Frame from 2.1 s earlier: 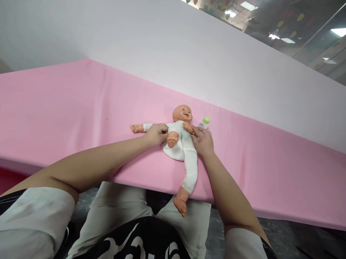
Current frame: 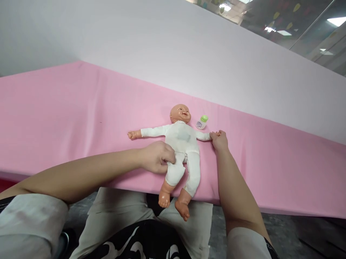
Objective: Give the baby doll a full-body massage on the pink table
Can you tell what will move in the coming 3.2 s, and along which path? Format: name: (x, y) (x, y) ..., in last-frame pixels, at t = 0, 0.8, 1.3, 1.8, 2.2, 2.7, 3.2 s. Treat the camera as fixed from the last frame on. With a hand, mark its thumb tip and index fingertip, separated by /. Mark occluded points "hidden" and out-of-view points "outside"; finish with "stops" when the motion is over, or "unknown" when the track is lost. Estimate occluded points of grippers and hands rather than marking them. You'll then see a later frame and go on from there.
baby doll with white cloth body: (181, 142) (172, 134) stops
left hand: (172, 166)/(166, 167) (167, 129)/(160, 130) (168, 131)/(156, 115) (167, 133)/(166, 115) (167, 133)/(176, 121) (165, 119)/(165, 110) (148, 105)/(143, 106)

